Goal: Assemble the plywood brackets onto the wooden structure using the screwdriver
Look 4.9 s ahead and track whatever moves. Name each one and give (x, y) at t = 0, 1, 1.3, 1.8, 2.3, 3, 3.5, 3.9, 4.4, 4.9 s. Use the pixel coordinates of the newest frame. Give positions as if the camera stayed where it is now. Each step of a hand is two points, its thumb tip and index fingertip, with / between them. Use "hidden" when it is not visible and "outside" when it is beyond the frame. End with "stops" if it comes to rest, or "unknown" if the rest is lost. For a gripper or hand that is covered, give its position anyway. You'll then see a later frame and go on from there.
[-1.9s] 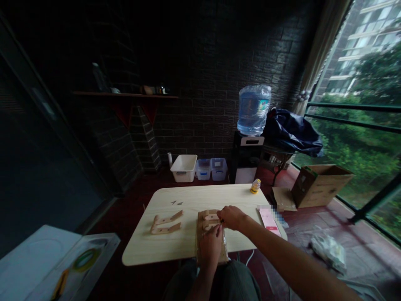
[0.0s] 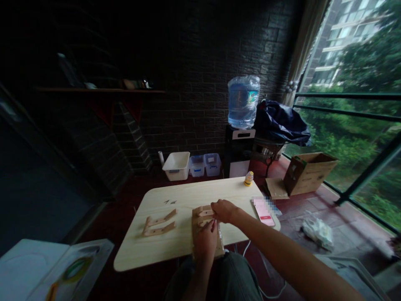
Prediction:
left hand: (214, 223)/(215, 223) (213, 225)/(215, 224) (214, 225)/(215, 223) (214, 225)/(216, 223) (216, 233)/(218, 225) (214, 233)/(218, 227) (213, 226)/(213, 219) stops

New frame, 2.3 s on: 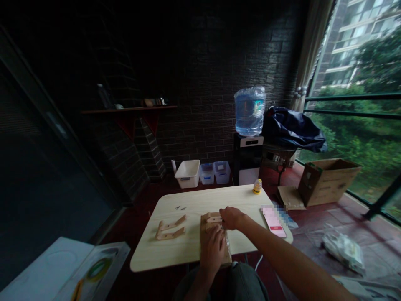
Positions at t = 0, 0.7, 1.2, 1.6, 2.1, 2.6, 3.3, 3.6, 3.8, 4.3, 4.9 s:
left hand: (222, 238)/(224, 231) (220, 238)/(224, 233) (220, 231)/(219, 224) (221, 230)/(220, 227) (221, 230)/(220, 227) (222, 232)/(222, 226) (221, 231)/(220, 227) (222, 231)/(221, 227) (222, 231)/(220, 228) (221, 234)/(221, 227) (221, 235)/(220, 229)

